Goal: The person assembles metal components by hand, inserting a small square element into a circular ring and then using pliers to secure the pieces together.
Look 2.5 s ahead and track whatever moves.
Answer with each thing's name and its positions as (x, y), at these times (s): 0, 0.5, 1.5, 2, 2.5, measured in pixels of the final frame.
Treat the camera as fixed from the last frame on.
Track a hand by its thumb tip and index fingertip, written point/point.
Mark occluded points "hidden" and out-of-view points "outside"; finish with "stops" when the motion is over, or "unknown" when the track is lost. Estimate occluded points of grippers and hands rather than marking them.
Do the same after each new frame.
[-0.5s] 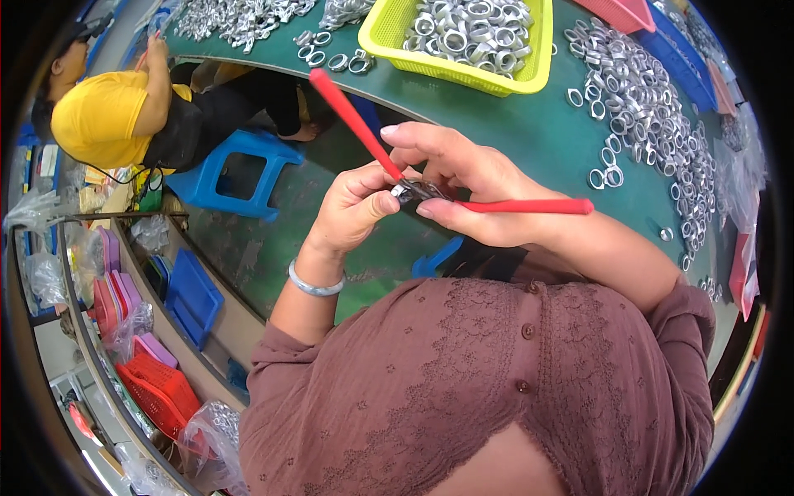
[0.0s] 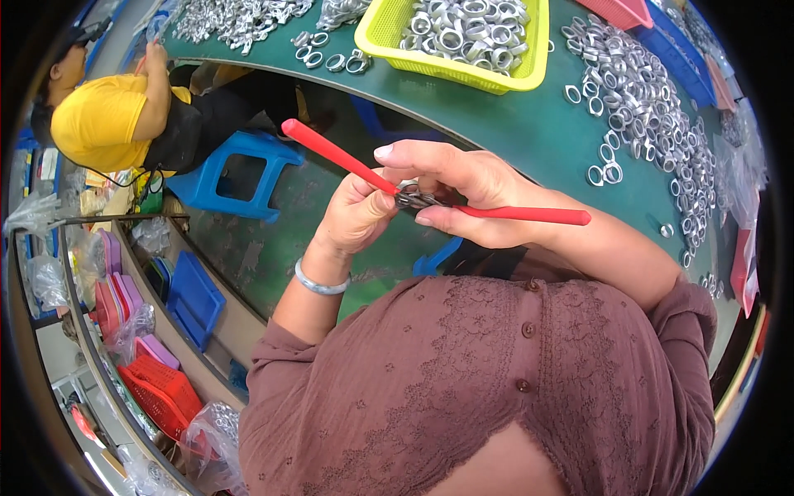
red-handled pliers: (419, 202) (416, 198) (423, 198) (428, 201) (436, 186)
left hand: (387, 200)/(417, 168) (377, 194)/(410, 181) (373, 182)/(415, 172) (412, 187)/(413, 195) (396, 186)/(413, 176)
right hand: (428, 213)/(381, 152) (422, 214)/(385, 141) (428, 212)/(402, 165) (432, 211)/(400, 166) (444, 207)/(440, 163)

